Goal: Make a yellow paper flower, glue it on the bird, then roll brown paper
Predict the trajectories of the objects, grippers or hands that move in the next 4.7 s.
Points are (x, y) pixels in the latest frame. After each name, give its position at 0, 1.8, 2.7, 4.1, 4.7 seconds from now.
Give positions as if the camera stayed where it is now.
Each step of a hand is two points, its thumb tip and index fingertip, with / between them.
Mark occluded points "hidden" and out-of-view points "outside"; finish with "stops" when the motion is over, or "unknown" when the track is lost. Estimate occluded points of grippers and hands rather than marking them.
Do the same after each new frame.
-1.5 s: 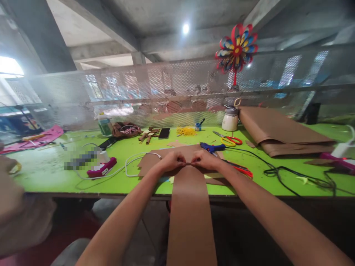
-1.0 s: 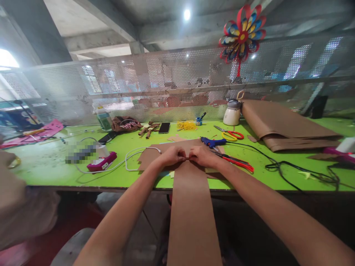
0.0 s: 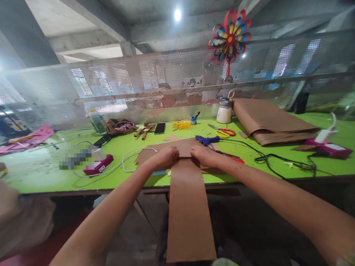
long brown paper strip: (189, 202) (197, 196) (201, 194) (202, 190) (202, 191)
left hand: (176, 158)/(177, 160) (185, 154)/(177, 159) (184, 153)/(180, 159) (185, 157)/(187, 157) (186, 155)/(188, 156)
right hand: (196, 158)/(194, 158) (190, 154)/(190, 156) (189, 151)/(192, 155) (192, 156)/(187, 154) (189, 151)/(190, 153)

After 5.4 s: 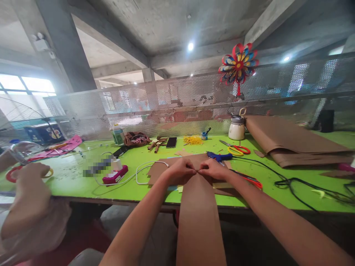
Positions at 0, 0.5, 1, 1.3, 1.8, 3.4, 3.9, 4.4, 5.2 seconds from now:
long brown paper strip: (200, 216) (199, 218) (197, 219) (200, 219) (203, 214) (209, 209) (208, 212) (202, 210) (215, 213)
left hand: (196, 173)/(195, 173) (192, 175)/(192, 175) (191, 174)/(191, 174) (191, 174)/(193, 174) (189, 174)/(191, 174) (192, 164)/(189, 171) (196, 166)/(195, 171) (196, 169)/(193, 174) (199, 169)/(196, 174)
right hand: (199, 172)/(200, 174) (200, 173)/(198, 175) (198, 174)/(198, 175) (197, 173)/(196, 174) (204, 173)/(202, 174) (202, 165)/(201, 169) (202, 166)/(198, 166) (199, 167)/(203, 173) (199, 166)/(201, 171)

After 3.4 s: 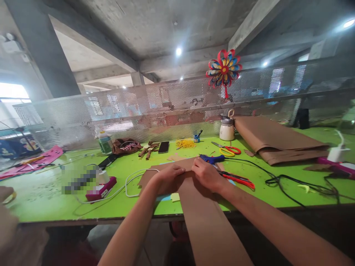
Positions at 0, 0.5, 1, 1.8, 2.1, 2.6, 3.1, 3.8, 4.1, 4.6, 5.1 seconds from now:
long brown paper strip: (205, 217) (205, 222) (199, 219) (211, 222) (206, 224) (207, 224) (206, 224) (200, 224) (197, 224) (191, 223) (196, 218)
left hand: (186, 170)/(183, 178) (190, 173)/(189, 178) (190, 176)/(187, 180) (192, 176)/(190, 181) (192, 179)/(188, 183) (191, 176)/(186, 184) (186, 176)/(182, 181) (192, 178)/(188, 181) (189, 177)/(187, 180) (182, 180)/(182, 180) (181, 175)/(180, 177)
right hand: (196, 171)/(195, 174) (195, 172)/(192, 172) (193, 173)/(198, 179) (192, 172)/(195, 177) (194, 176)/(194, 180) (195, 175)/(196, 179) (196, 174)/(198, 178) (191, 176)/(196, 181) (193, 176)/(200, 181) (195, 174)/(199, 180) (198, 167)/(197, 171)

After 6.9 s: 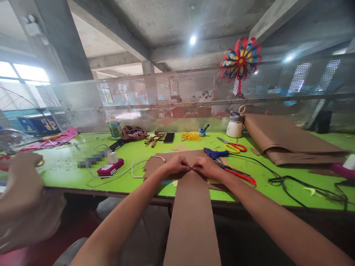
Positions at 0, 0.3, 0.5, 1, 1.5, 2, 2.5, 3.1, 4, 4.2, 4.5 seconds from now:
long brown paper strip: (192, 212) (192, 213) (196, 213) (195, 213) (189, 207) (194, 198) (189, 208) (204, 209) (215, 202) (216, 201) (218, 202)
left hand: (189, 169)/(189, 170) (188, 169)/(189, 168) (189, 169)/(189, 168) (186, 169)/(187, 168) (182, 168)/(184, 170) (183, 168)/(183, 170) (180, 167)/(184, 169) (194, 160)/(192, 166) (197, 159)/(194, 165) stops
right hand: (194, 167)/(193, 168) (195, 169)/(194, 168) (196, 169)/(195, 169) (196, 169)/(198, 170) (198, 171)/(196, 171) (198, 172)/(198, 171) (198, 173)/(197, 172) (199, 164)/(199, 164) (198, 155)/(197, 158) stops

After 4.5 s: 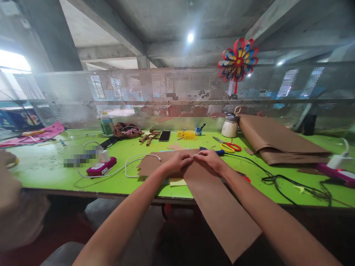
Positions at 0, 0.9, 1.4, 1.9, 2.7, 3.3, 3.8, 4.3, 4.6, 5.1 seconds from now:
long brown paper strip: (215, 202) (216, 202) (215, 203) (217, 203) (214, 200) (215, 200) (193, 201) (195, 208) (193, 213) (192, 210)
left hand: (194, 160)/(192, 165) (192, 163)/(189, 169) (191, 164)/(185, 170) (191, 164)/(186, 168) (189, 165)/(184, 168) (189, 164)/(188, 167) (189, 162)/(191, 163) (191, 169)/(191, 168) (190, 169)/(189, 170) (187, 169)/(187, 169)
right hand: (195, 156)/(195, 159) (197, 154)/(199, 160) (199, 155)/(200, 157) (200, 154)/(201, 156) (200, 154)/(201, 157) (198, 158)/(190, 156) (194, 163)/(192, 168) (192, 166)/(192, 169) (192, 167)/(192, 170) (194, 168)/(195, 171)

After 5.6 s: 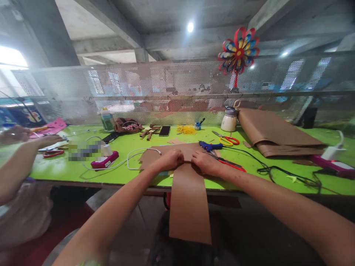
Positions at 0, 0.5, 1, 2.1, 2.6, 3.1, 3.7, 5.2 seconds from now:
long brown paper strip: (189, 198) (189, 197) (189, 197) (189, 196) (190, 198) (194, 199) (195, 195) (196, 197)
left hand: (182, 162)/(183, 163) (181, 161)/(180, 163) (179, 161)/(178, 163) (181, 160)/(181, 162) (181, 161)/(182, 163) (185, 161)/(185, 164) (184, 162)/(184, 164) (191, 160)/(189, 162)

